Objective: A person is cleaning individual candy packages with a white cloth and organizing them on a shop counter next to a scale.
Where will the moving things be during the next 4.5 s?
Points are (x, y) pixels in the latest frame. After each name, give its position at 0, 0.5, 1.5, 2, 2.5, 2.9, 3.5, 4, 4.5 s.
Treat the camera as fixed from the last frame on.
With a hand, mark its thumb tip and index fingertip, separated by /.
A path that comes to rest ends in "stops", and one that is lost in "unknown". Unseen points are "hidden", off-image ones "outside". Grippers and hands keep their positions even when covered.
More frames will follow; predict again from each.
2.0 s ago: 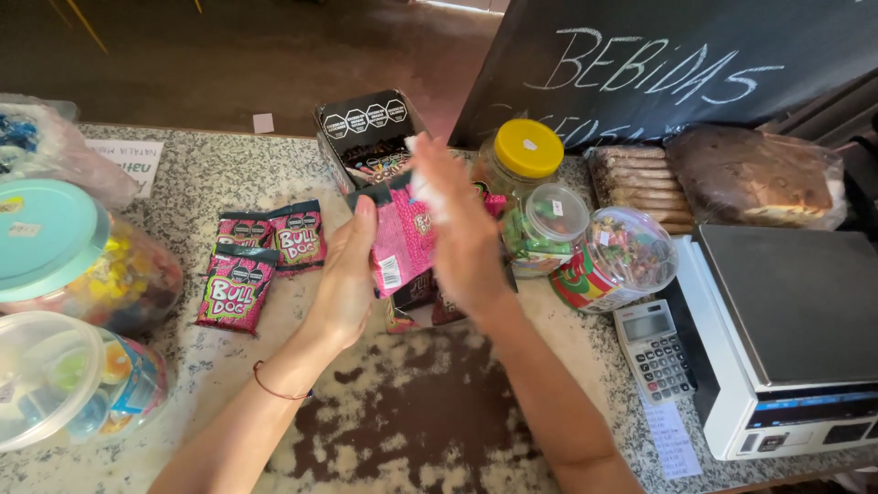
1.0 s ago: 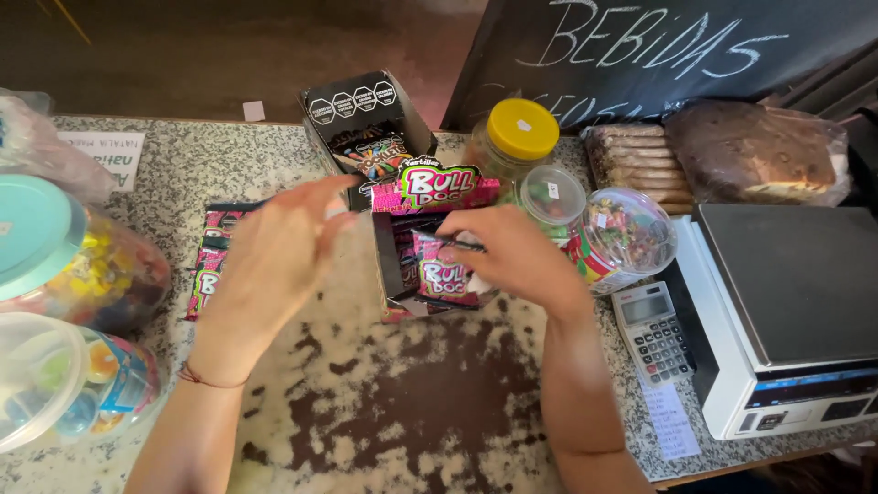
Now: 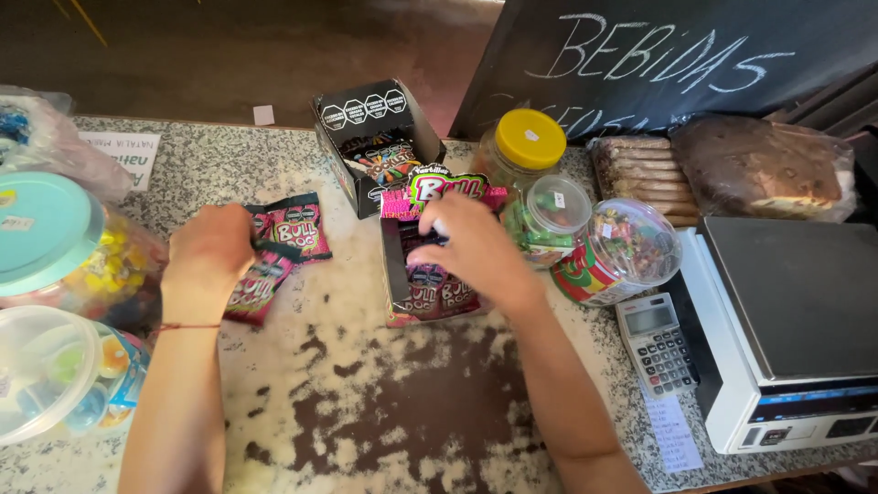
white cloth: (439, 226) (466, 191) (391, 183) (373, 280) (355, 239) (343, 257) (402, 211) (348, 246) (453, 207)
pink Bull Dog candy packet: (261, 281) (326, 191) (287, 210) (279, 186) (322, 176) (326, 178) (388, 254) (328, 181) (375, 195)
left hand: (243, 250)/(252, 252) (303, 160)/(302, 163) (294, 178)/(304, 190) (245, 154)/(284, 117) (287, 179)/(343, 126) (279, 175)/(332, 116) (341, 200)/(384, 199) (240, 159)/(314, 124) (362, 195)/(382, 148)
right hand: (410, 257)/(422, 234) (471, 182)/(470, 155) (418, 211)/(387, 176) (397, 281)/(343, 250) (372, 246)/(349, 190) (339, 277)/(332, 201) (391, 217)/(412, 142) (346, 257)/(334, 219) (379, 218)/(412, 192)

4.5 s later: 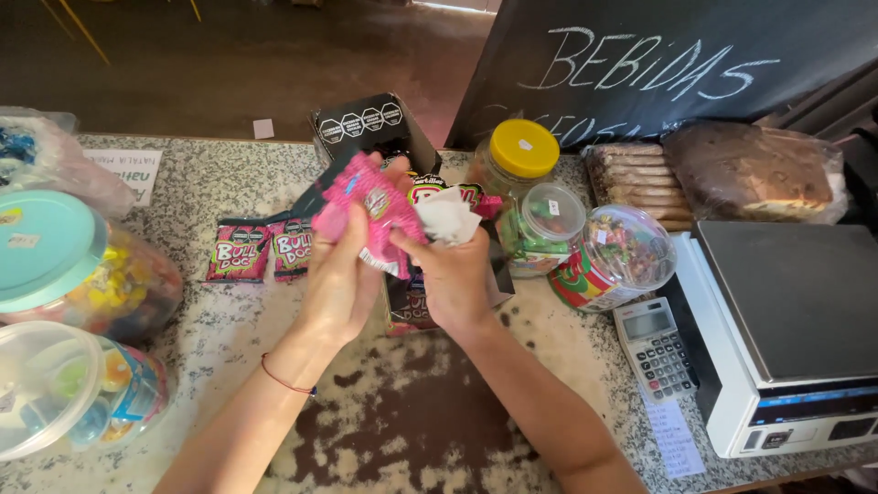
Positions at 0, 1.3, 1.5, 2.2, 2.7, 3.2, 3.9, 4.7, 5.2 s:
white cloth: (447, 217) (389, 254) (358, 255) (395, 205) (438, 260) hidden hidden (465, 251) (487, 208)
pink Bull Dog candy packet: (365, 209) (316, 197) (343, 194) (396, 260) (397, 242) (464, 263) (459, 275) (452, 284) hidden
pink Bull Dog candy packet: (292, 247) (292, 247) (292, 247) (292, 247) (292, 247) (292, 247) (292, 247) (292, 247) (304, 264)
left hand: (357, 207)/(376, 161) (261, 176)/(321, 149) (308, 189)/(378, 168) (380, 215)/(403, 209) (322, 234)/(392, 164) (428, 276)/(421, 275) (433, 304)/(409, 294) (289, 235)/(277, 226) (296, 257)/(288, 244)
right hand: (375, 229)/(407, 203) (397, 236)/(363, 196) (355, 252)/(351, 197) (397, 215)/(381, 176) (386, 288)/(396, 217) (464, 242)/(460, 232) (462, 294)/(474, 285) (434, 271)/(438, 248) (491, 239)/(468, 168)

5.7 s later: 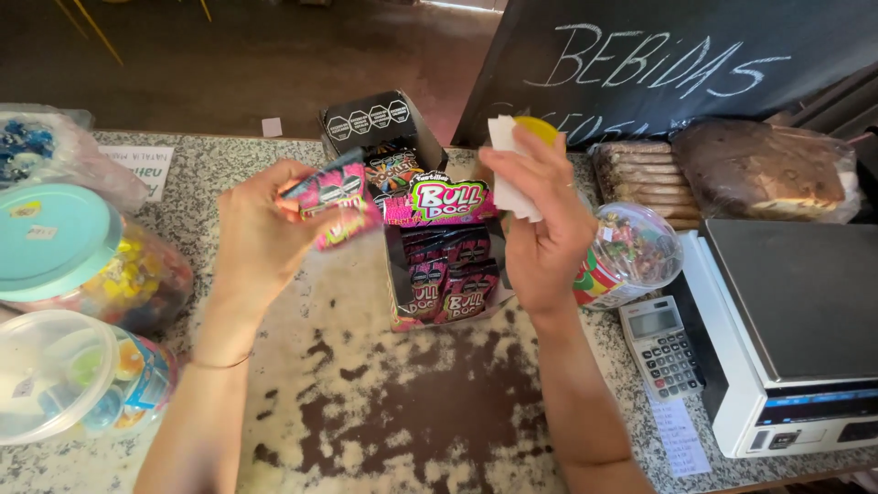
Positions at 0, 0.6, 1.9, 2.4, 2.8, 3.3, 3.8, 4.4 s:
white cloth: (512, 172) (391, 196) (361, 240) (386, 218) (381, 216) (357, 248) (337, 264) (355, 231)
pink Bull Dog candy packet: (336, 203) (349, 209) (334, 196) (366, 229) (377, 250) (336, 194) (299, 184) (304, 184)
left hand: (350, 215)/(329, 187) (371, 211)/(356, 190) (295, 177)/(380, 157) (320, 178)/(406, 171) (334, 183)/(389, 185) (273, 179)/(339, 131) (216, 166)/(277, 111) (238, 176)/(291, 118)
right hand: (511, 181)/(487, 162) (412, 215)/(388, 191) (383, 249)/(357, 196) (414, 232)/(379, 181) (418, 236)/(373, 181) (367, 258)/(340, 206) (361, 273)/(323, 228) (360, 257)/(350, 197)

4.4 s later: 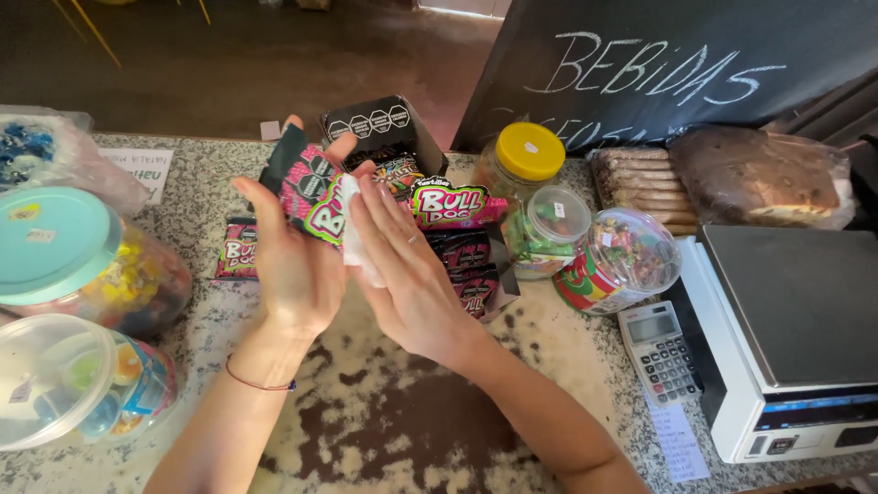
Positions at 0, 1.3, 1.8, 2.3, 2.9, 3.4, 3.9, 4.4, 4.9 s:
white cloth: (357, 236) (457, 191) (342, 286) (375, 253) (476, 186) (481, 261) (444, 269) (449, 263) (455, 256)
pink Bull Dog candy packet: (313, 192) (329, 198) (319, 192) (362, 216) (399, 239) (451, 262) (428, 287) (420, 281) (428, 286)
pink Bull Dog candy packet: (239, 250) (239, 250) (239, 250) (239, 250) (239, 250) (239, 250) (239, 250) (239, 250) (280, 248)
left hand: (241, 181)/(294, 123) (309, 173)/(323, 136) (237, 174)/(299, 124) (323, 186)/(392, 162) (355, 186)/(425, 199) (377, 260)/(433, 190) (360, 199)/(298, 137) (296, 252)/(231, 190) (270, 262)/(239, 225)
right hand: (361, 262)/(353, 203) (450, 191)/(454, 172) (382, 281)/(324, 244) (394, 242)/(370, 192) (487, 182)/(466, 145) (433, 266)/(443, 241) (434, 281)/(427, 271) (438, 288)/(430, 286) (425, 242)/(428, 228)

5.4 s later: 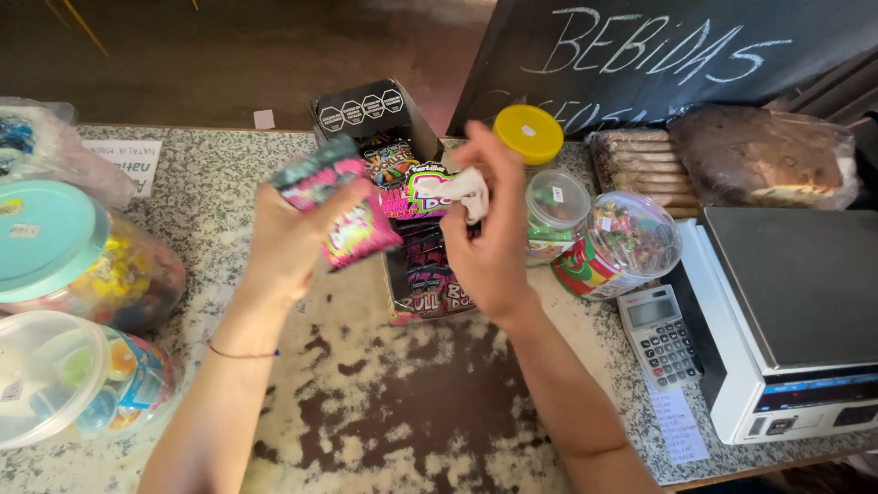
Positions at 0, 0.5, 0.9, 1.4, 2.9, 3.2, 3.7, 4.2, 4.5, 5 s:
white cloth: (465, 191) (387, 205) (378, 221) (351, 290) (379, 223) (359, 239) (411, 219) (454, 205) (459, 194) (356, 264)
pink Bull Dog candy packet: (339, 203) (352, 209) (307, 186) (312, 176) (367, 231) (320, 199) (355, 176) (337, 198) (321, 187) (286, 178)
left hand: (376, 185)/(352, 160) (321, 175)/(363, 182) (295, 165)/(317, 147) (266, 142)/(305, 130) (338, 146)/(367, 150) (281, 170)/(331, 133) (347, 189)/(289, 126) (375, 206)/(368, 171) (352, 181)/(360, 145) (306, 177)/(324, 134)
right hand: (466, 200)/(478, 124) (404, 216)/(365, 203) (402, 232)/(365, 200) (380, 289)/(320, 271) (391, 220)/(358, 182) (368, 239)/(346, 193) (384, 230)/(386, 184) (400, 206)/(420, 189) (433, 181)/(440, 166) (371, 247)/(343, 205)

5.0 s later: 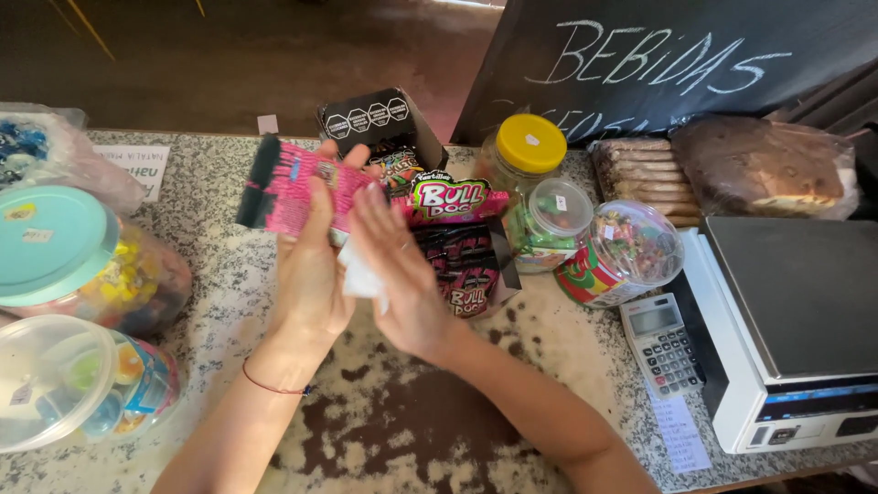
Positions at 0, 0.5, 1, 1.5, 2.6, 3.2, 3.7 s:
white cloth: (362, 272) (411, 241) (416, 275) (413, 237) (499, 267) hidden hidden
pink Bull Dog candy packet: (305, 192) (362, 210) (354, 208) (392, 263) (466, 282) (452, 290) (459, 286)
left hand: (316, 186)/(333, 144) (341, 192)/(370, 175) (274, 166)/(384, 151) (340, 198)/(432, 209) (482, 356)/(476, 312) (476, 358)/(467, 322) (456, 338)/(457, 334)
right hand: (376, 255)/(351, 213) (411, 226)/(396, 188) (399, 264)/(370, 239) (420, 225)/(397, 195) (476, 282)/(471, 257) (480, 283)/(485, 281) (477, 287)/(473, 290)

